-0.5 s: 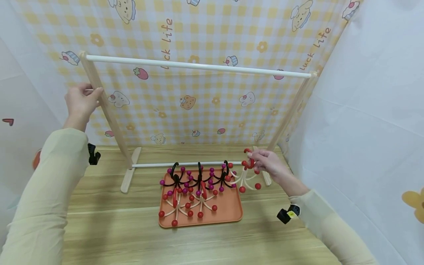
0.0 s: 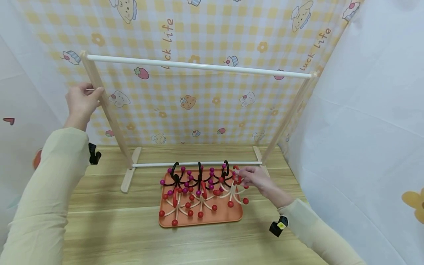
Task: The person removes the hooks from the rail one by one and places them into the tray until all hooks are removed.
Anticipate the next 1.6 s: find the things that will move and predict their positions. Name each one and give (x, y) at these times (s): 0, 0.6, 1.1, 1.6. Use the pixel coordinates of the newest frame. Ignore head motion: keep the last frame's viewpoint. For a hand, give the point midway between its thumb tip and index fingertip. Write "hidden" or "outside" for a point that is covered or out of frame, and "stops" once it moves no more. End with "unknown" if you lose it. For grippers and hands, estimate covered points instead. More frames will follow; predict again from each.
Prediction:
white hook with red balls: (233, 190) (227, 195) stops
right hand: (235, 174) (228, 183) (226, 187) (228, 187)

